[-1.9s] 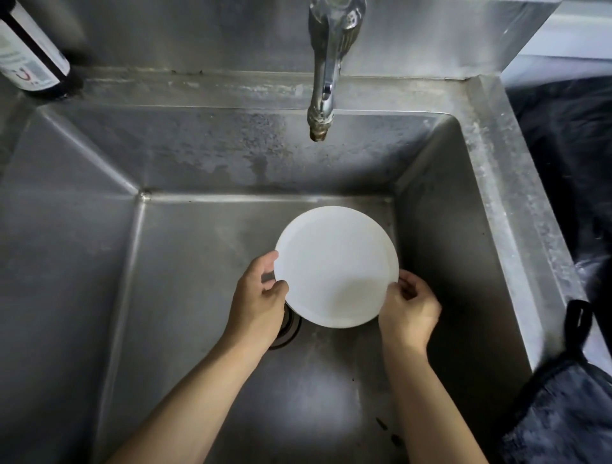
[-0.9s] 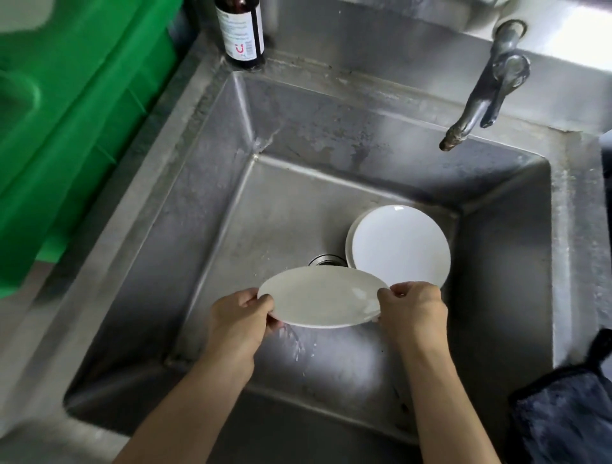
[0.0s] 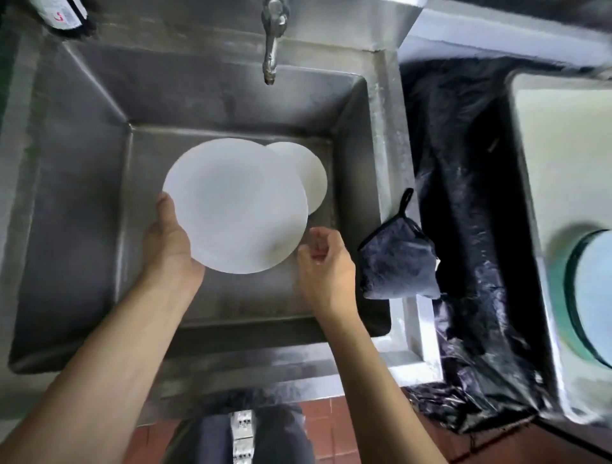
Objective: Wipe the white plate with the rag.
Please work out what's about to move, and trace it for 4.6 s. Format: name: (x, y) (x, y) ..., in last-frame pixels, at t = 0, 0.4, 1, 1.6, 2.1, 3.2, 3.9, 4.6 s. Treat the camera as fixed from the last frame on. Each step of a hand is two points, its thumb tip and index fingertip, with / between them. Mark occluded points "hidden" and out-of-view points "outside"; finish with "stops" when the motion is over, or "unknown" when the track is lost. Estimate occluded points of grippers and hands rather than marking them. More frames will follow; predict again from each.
white plate: (235, 206) (286, 235) (307, 229) (312, 236) (277, 215) (238, 235) (236, 195) (200, 163)
dark gray rag: (398, 260) (389, 254) (418, 212) (282, 159) (298, 136) (330, 199) (212, 217) (197, 253)
left hand: (165, 192)/(188, 199) (212, 193)/(232, 210) (215, 159)/(234, 169) (210, 142)/(255, 171) (143, 86)/(216, 138) outside/(71, 95) (3, 63)/(116, 117) outside/(0, 8)
right hand: (306, 246)/(309, 232) (361, 283)/(405, 238) (428, 225)/(460, 190) (270, 200)/(292, 118) (290, 155)/(316, 83) (342, 233)/(354, 184) (154, 318)/(132, 208) (135, 349)/(112, 244)

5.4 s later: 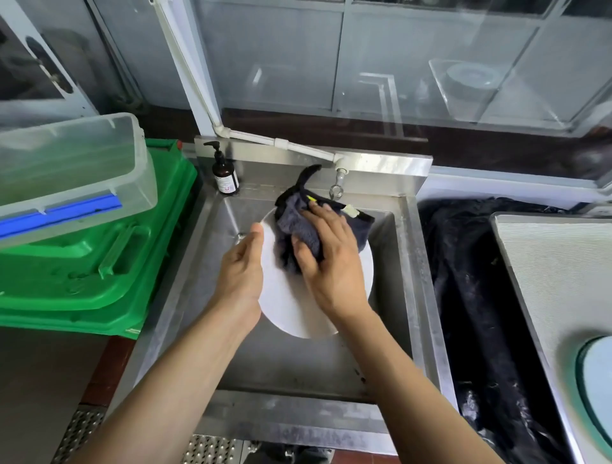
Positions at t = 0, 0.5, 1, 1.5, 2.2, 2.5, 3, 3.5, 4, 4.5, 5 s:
white plate: (314, 272) (295, 252) (301, 252) (303, 263) (303, 256) (305, 278) (303, 285) (306, 268) (302, 248) (302, 249) (308, 259)
dark gray rag: (314, 225) (311, 295) (316, 293) (346, 288) (357, 310) (382, 274) (312, 229) (304, 223) (305, 280) (354, 228) (342, 221)
left hand: (260, 223)/(275, 237) (241, 207)/(258, 225) (241, 213)/(256, 219) (270, 237)/(274, 244) (249, 230)/(269, 232) (269, 241)/(285, 242) (285, 235)/(301, 227) (281, 227)/(297, 229) (258, 216)/(279, 228) (260, 217)/(274, 219) (274, 225)/(288, 235)
right hand: (300, 240)/(304, 213) (302, 309)/(309, 282) (310, 297)/(312, 279) (326, 296)/(331, 294) (354, 279)/(351, 283) (378, 264)/(378, 257) (312, 235)/(318, 212) (303, 233)/(309, 212) (298, 300)/(304, 269) (339, 235)/(349, 223) (350, 224)/(346, 219)

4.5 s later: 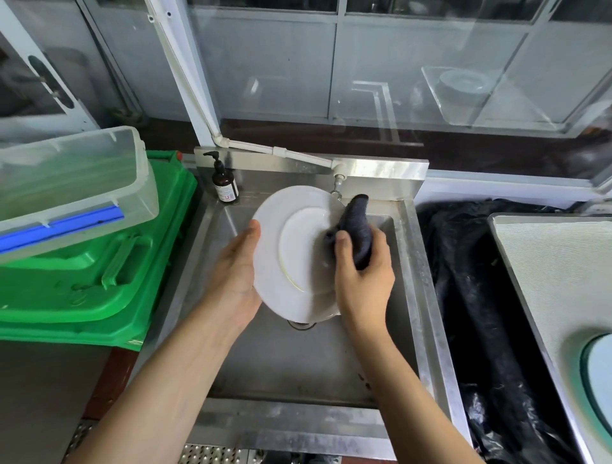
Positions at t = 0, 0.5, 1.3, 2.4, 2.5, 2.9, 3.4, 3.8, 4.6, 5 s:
white plate: (303, 255) (309, 264) (302, 263) (296, 245) (291, 244) (298, 259) (298, 256) (303, 257) (286, 251) (296, 245)
dark gray rag: (353, 232) (340, 225) (329, 202) (300, 283) (327, 275) (351, 214) (282, 277) (291, 252) (349, 250) (302, 281)
left hand: (260, 224)/(274, 226) (274, 231)/(289, 241) (280, 226)/(294, 226) (245, 215)/(261, 221) (240, 214)/(256, 215) (253, 221)/(265, 222) (256, 224)/(270, 232) (254, 224)/(268, 231) (235, 216)/(246, 219) (248, 220)/(264, 225)
right hand: (339, 239)/(348, 227) (349, 228)/(345, 224) (336, 208)/(331, 211) (300, 304)/(305, 277) (332, 287)/(335, 271) (356, 210)/(353, 225) (277, 288)/(281, 266) (277, 273)/(284, 254) (357, 252)/(350, 258) (294, 296)/(301, 275)

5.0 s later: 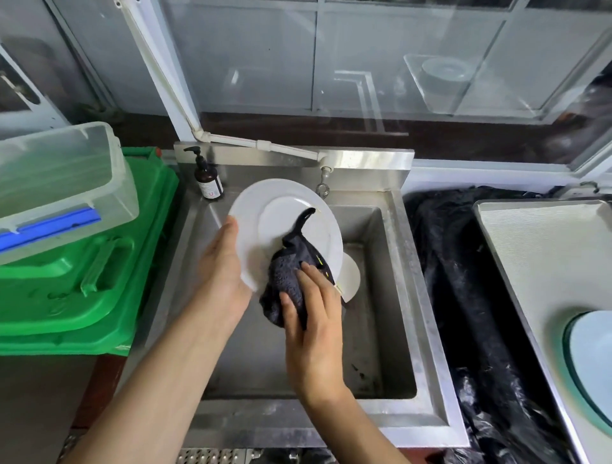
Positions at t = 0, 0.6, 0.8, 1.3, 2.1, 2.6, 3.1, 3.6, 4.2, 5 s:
white plate: (285, 241) (304, 263) (318, 287) (341, 300) (360, 298) (433, 312) (555, 353) (565, 302) (540, 268) (551, 264)
dark gray rag: (294, 279) (358, 301) (404, 314) (429, 332) (464, 351) stops
left hand: (234, 218)/(252, 222) (274, 239)/(280, 242) (293, 255)/(297, 257) (325, 268)/(328, 267) (390, 353)/(399, 331) (412, 286)/(420, 272) (551, 322)/(554, 309) (561, 282)/(572, 270) (538, 264)/(540, 252) (551, 275)/(572, 264)
right hand: (285, 295)/(292, 272) (361, 308)/(363, 297) (407, 315)/(410, 309) (417, 352)/(423, 326) (425, 320)/(416, 326) (525, 344)/(517, 342) outside outside outside/(608, 269) (601, 273)/(592, 258)

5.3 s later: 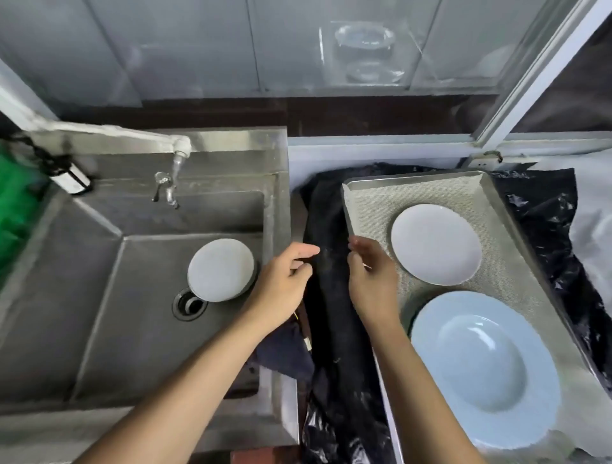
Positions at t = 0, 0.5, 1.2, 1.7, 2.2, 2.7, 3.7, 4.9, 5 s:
dark gray rag: (283, 349) (283, 349) (283, 349) (283, 349) (283, 349) (283, 349) (283, 349) (253, 331) (254, 329)
white plate: (221, 270) (221, 270) (221, 270) (220, 269) (222, 270) (199, 274) (132, 295) (159, 301) (158, 298)
left hand: (305, 265)/(323, 249) (168, 279)/(185, 265) (151, 290)/(162, 277) (183, 280)/(187, 265) (190, 277)/(193, 264) (160, 290)/(160, 271) (84, 309)/(95, 306) (87, 273)/(102, 276) (81, 270)/(97, 272)
right hand: (356, 256)/(349, 240) (231, 276)/(228, 260) (210, 288)/(206, 274) (249, 274)/(257, 268) (250, 277)/(253, 270) (229, 278)/(231, 268) (158, 303)/(157, 299) (253, 366)/(267, 316) (261, 361)/(268, 316)

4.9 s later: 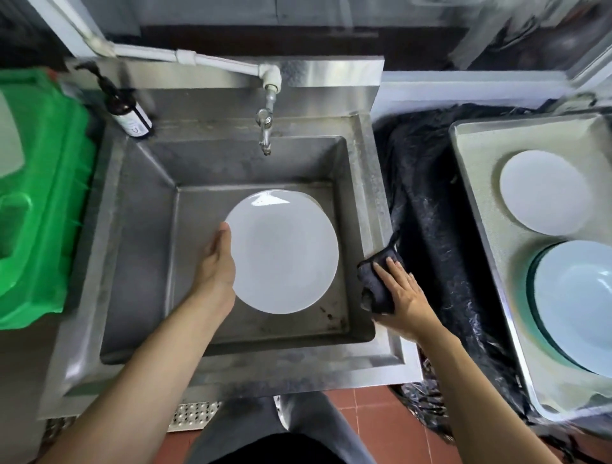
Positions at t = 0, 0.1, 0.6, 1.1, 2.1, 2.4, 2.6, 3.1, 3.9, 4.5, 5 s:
dark gray rag: (380, 279) (379, 277) (333, 205) (282, 202) (220, 215) (220, 250) (273, 226) (212, 234) (210, 227) (225, 207) (248, 195)
white plate: (280, 252) (282, 249) (291, 261) (249, 254) (221, 231) (210, 223) (198, 229) (205, 228) (198, 235) (196, 252) (183, 231)
left hand: (222, 223)/(222, 227) (220, 219)/(220, 222) (231, 216)/(241, 215) (190, 209)/(207, 216) (160, 196)/(178, 195) (135, 182)/(145, 185) (130, 182)/(135, 182) (133, 186)/(149, 190) (127, 196)/(139, 195) (129, 203)/(139, 208) (90, 182)/(103, 192)
right hand: (370, 313)/(378, 265) (377, 308)/(379, 266) (320, 229)/(336, 194) (248, 227)/(259, 181) (172, 239)/(176, 191) (180, 283)/(180, 235) (243, 252)/(257, 212) (162, 271)/(150, 220) (155, 263)/(154, 210) (179, 243)/(177, 192) (217, 232)/(223, 187)

